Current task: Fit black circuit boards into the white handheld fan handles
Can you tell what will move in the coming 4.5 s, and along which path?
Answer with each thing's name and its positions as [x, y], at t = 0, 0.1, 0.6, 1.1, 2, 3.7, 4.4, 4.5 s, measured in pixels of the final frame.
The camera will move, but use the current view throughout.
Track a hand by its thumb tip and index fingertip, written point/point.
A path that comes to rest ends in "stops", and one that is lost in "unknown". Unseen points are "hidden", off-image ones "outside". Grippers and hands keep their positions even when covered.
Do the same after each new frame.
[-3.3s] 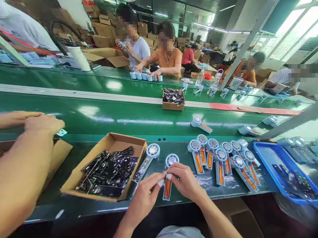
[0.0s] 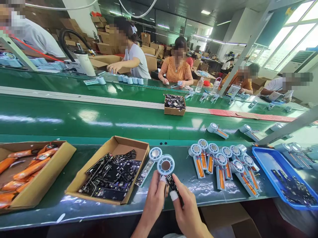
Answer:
white handheld fan with open handle: [164, 175] [166, 174] [165, 170] [171, 167] [167, 146] [198, 123] stops
white handheld fan with open handle: [151, 163] [151, 163] [151, 163] [151, 163] [157, 151] [193, 125] stops
white handheld fan with open handle: [197, 158] [197, 158] [197, 158] [197, 158] [197, 158] [197, 158] [187, 167] [187, 167]
white handheld fan with open handle: [217, 130] [217, 130] [217, 130] [217, 130] [217, 130] [231, 126] [195, 160] [195, 160]
narrow black circuit board: [172, 185] [174, 183] [169, 180] [174, 174] [169, 150] [200, 128] stops
left hand: [163, 177]/[166, 174] [164, 176]/[166, 170] [165, 175]/[163, 166] [169, 173]/[171, 167] [157, 166]/[160, 158] [161, 170]/[162, 165] [122, 157]/[124, 159] [123, 157]/[125, 159]
right hand: [175, 194]/[172, 176] [176, 191]/[173, 173] [171, 192]/[165, 168] [173, 190]/[174, 165] [164, 158]/[168, 147] [220, 132]/[220, 130] [191, 181]/[183, 170] [190, 182]/[182, 171]

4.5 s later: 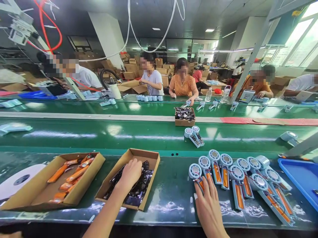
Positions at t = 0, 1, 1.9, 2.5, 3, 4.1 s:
white handheld fan with open handle: [199, 180] [193, 189] [187, 193] stops
right hand: [204, 197]/[194, 184] [194, 184]/[192, 185] [184, 196]/[176, 194] [186, 195]/[178, 195] [183, 193]/[178, 197] [184, 191]/[177, 192]

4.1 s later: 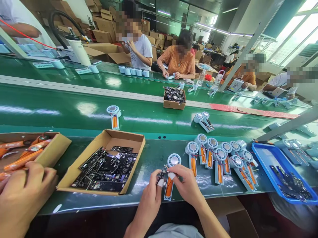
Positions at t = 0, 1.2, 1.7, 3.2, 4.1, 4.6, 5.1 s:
narrow black circuit board: [160, 177] [159, 183] [159, 181] [154, 185] [159, 186] [158, 189] [154, 190]
left hand: [160, 180]/[163, 172] [159, 184]/[165, 174] [160, 183]/[168, 176] [159, 186]/[165, 180] [156, 191]/[161, 183] stops
right hand: [171, 173]/[164, 174] [171, 174]/[170, 178] [172, 174]/[168, 176] [170, 174]/[167, 177] [170, 182]/[163, 184] [169, 179]/[164, 181] [166, 178]/[160, 181]

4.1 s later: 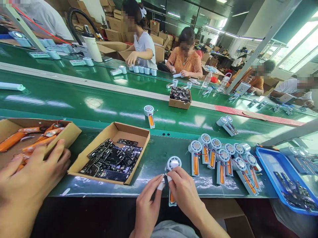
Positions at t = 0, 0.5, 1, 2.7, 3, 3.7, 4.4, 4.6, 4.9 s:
white handheld fan with open handle: [173, 177] [173, 177] [173, 177] [164, 170] [164, 170] [165, 168] [166, 164] [165, 162] [161, 161]
narrow black circuit board: [162, 181] [161, 184] [157, 185] [175, 173] [177, 174] [173, 183] [173, 177] [169, 174] [163, 168]
left hand: [159, 185]/[164, 178] [160, 186]/[165, 177] [158, 184]/[164, 176] [166, 170]/[165, 167] unknown
right hand: [172, 178]/[166, 179] [172, 175]/[166, 177] [168, 174]/[163, 176] [169, 177]/[171, 165] [177, 174]/[174, 175] [170, 173]/[173, 191] [171, 181]/[170, 164] [170, 184]/[167, 163] [169, 182]/[165, 159]

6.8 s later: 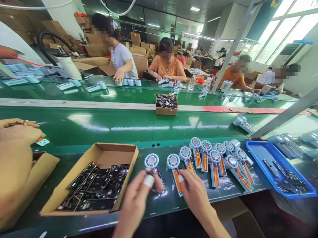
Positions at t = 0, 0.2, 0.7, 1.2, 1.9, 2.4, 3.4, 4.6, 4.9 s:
white handheld fan with open handle: [175, 171] [174, 171] [166, 178] stops
narrow black circuit board: [149, 175] [162, 185] [157, 190] [156, 185] [159, 189] [161, 189] [159, 190] [155, 191] [155, 190]
left hand: [148, 174]/[155, 177] [168, 186]/[170, 185] [166, 186]/[165, 182] [165, 185]/[165, 184] [161, 189]/[165, 193] [160, 190]/[165, 193] [158, 190]/[160, 183] [157, 190]/[161, 182] [156, 188]/[162, 185]
right hand: [183, 178]/[176, 172] [177, 175]/[170, 174] [172, 178]/[165, 178] [170, 183]/[162, 181] [168, 181]/[164, 185] [168, 183]/[161, 184] [169, 178]/[163, 180] [166, 180]/[161, 183] [166, 180]/[159, 184]

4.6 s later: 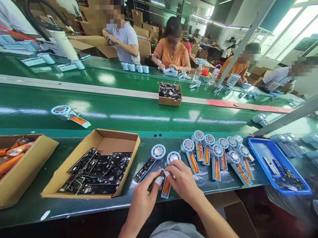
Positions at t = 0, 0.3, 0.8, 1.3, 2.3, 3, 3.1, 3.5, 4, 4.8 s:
white handheld fan with open handle: [170, 171] [170, 171] [170, 171] [170, 171] [170, 171] [170, 171] [170, 171] [170, 171] [169, 178] [165, 173]
narrow black circuit board: [157, 180] [158, 179] [155, 180] [157, 177] [159, 177] [159, 177] [159, 176] [163, 175] [181, 198] [184, 174]
left hand: [159, 180]/[164, 172] [159, 178]/[165, 175] [157, 180]/[162, 168] [149, 184]/[165, 173] [158, 178]/[163, 172] [157, 180]/[164, 171] [157, 180]/[164, 172] [162, 179]/[169, 171] [168, 166]/[176, 176] [166, 170]/[166, 165]
right hand: [168, 170]/[163, 173] [169, 171]/[162, 174] [179, 177]/[170, 175] [171, 170]/[169, 170] [171, 172]/[165, 173] [169, 170]/[163, 170] [169, 171]/[161, 170] [169, 173]/[164, 174] [170, 186]/[170, 186] [179, 174]/[177, 167]

